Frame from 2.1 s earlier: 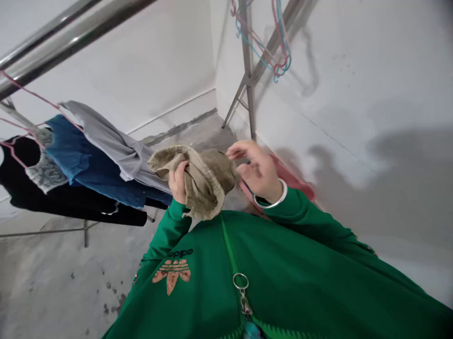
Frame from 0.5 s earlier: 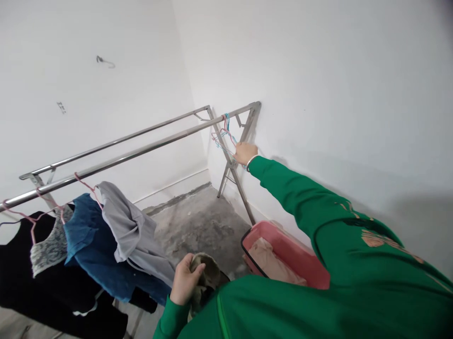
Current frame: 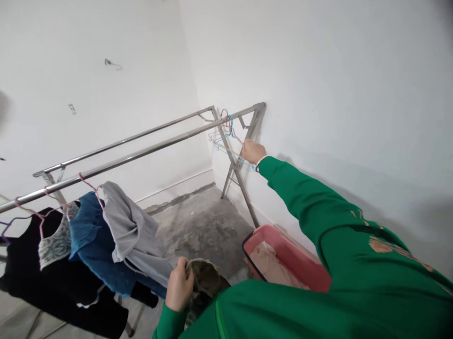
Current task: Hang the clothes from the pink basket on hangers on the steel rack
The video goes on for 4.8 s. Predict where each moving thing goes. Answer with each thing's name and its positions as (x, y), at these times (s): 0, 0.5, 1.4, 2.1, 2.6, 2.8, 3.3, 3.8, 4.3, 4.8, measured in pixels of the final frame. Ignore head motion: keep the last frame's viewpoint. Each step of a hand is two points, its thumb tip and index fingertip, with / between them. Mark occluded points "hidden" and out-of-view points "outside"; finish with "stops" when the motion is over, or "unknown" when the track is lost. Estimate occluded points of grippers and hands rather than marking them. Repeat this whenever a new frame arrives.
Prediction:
olive green shirt: (205, 285) (207, 279) (213, 267) (215, 263) (210, 260) (215, 264) (225, 264) (220, 260) (226, 260) (217, 254)
pink wire hanger: (226, 141) (219, 159) (216, 251) (226, 224) (214, 224) (217, 228) (226, 243) (217, 236) (216, 241) (205, 233)
left hand: (190, 269)/(191, 270) (184, 251)/(185, 250) (209, 246)/(211, 247) (192, 237)/(195, 236) (187, 240)/(188, 232) (184, 245)/(186, 237) (198, 243)/(199, 239) (191, 238)/(192, 234) (199, 243)/(202, 239) (192, 235)/(192, 231)
right hand: (245, 149)/(246, 147) (242, 186)/(241, 185) (219, 254)/(215, 258) (239, 229)/(242, 222) (244, 240)/(242, 226) (253, 239)/(268, 214) (263, 254)/(253, 229) (261, 245)/(255, 239) (267, 241)/(256, 238) (266, 241)/(259, 234)

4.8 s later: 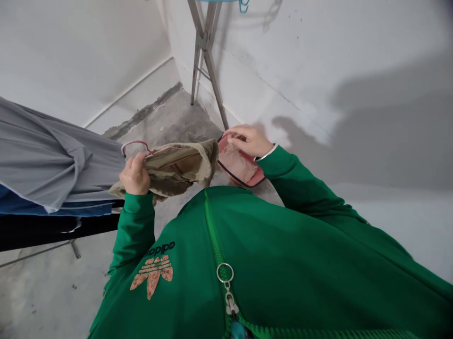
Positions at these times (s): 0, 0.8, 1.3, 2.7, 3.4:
olive green shirt: (178, 169) (200, 158) (209, 154) (191, 148) (197, 157)
pink wire hanger: (159, 153) (187, 136) (191, 133) (159, 118) (162, 135)
left hand: (143, 159)/(144, 154) (146, 164)/(142, 151) (155, 158)/(156, 153) (122, 139)/(124, 135) (140, 168)/(129, 155)
right hand: (226, 144)/(221, 138) (216, 137)/(218, 141) (221, 136)/(223, 139) (235, 125)/(231, 126) (211, 128)/(208, 131)

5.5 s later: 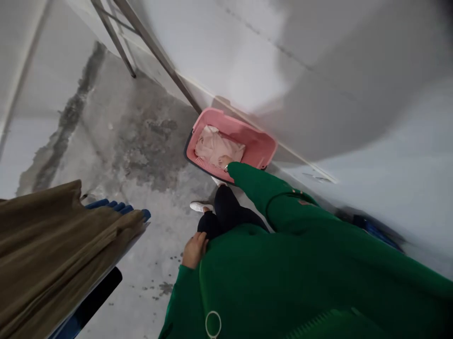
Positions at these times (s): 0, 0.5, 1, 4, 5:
cream lace-trimmed top: hidden hidden hidden (158, 313) (110, 290)
left hand: (204, 240)/(206, 235) (210, 233)/(212, 229) (209, 222)/(211, 218) outside/(102, 329) (41, 318)/(59, 319)

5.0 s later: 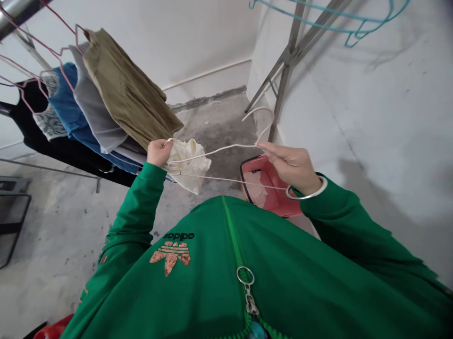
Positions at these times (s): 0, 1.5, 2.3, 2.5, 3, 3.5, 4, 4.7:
cream lace-trimmed top: (187, 162) (205, 166) (193, 169) (196, 167) (203, 170) stops
pale pink wire hanger: (237, 160) (223, 146) (197, 145) (199, 142) (204, 144) (204, 143) (202, 151) (202, 144)
left hand: (171, 141)/(170, 149) (192, 142)/(191, 145) (168, 150)/(167, 146) (166, 150)/(163, 146) (175, 151)/(173, 152) (173, 151)/(171, 154) (173, 156)/(173, 155) (175, 150)/(171, 146)
right hand: (264, 153)/(252, 145) (230, 175)/(223, 166) (242, 157)/(243, 153) (244, 157)/(245, 151) (247, 156)/(250, 145) (244, 154)/(247, 148) (248, 149)/(249, 140) (253, 146)/(248, 134)

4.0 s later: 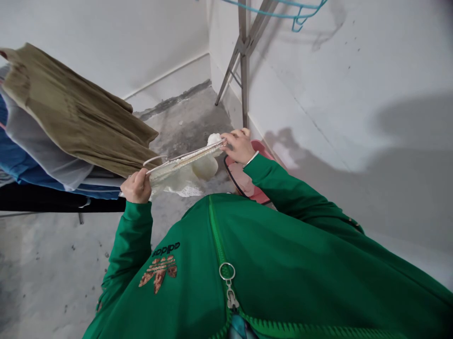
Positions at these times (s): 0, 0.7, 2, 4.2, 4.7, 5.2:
cream lace-trimmed top: (184, 172) (181, 176) (205, 180) (110, 107) stops
pale pink wire hanger: (177, 160) (174, 154) (186, 148) hidden hidden hidden
left hand: (148, 172)/(148, 171) (148, 166)/(143, 162) (139, 156)/(138, 152) (228, 209)/(230, 212) (223, 204)/(225, 208) (227, 148)/(236, 152)
right hand: (221, 147)/(220, 138) (222, 145)/(215, 134) (228, 164)/(230, 168) unknown

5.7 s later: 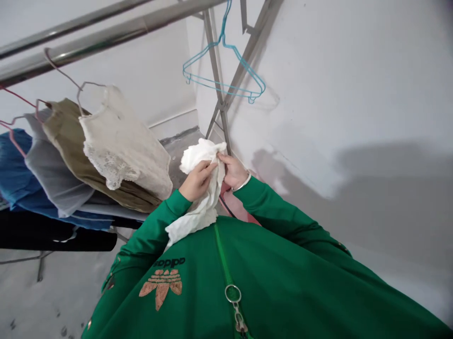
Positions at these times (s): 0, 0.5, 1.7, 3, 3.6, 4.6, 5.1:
white ribbed garment: (200, 184) (197, 161) (183, 182) (180, 187) (192, 187) (197, 193) (173, 210)
left hand: (213, 176)/(222, 166) (176, 178)/(174, 158) unknown

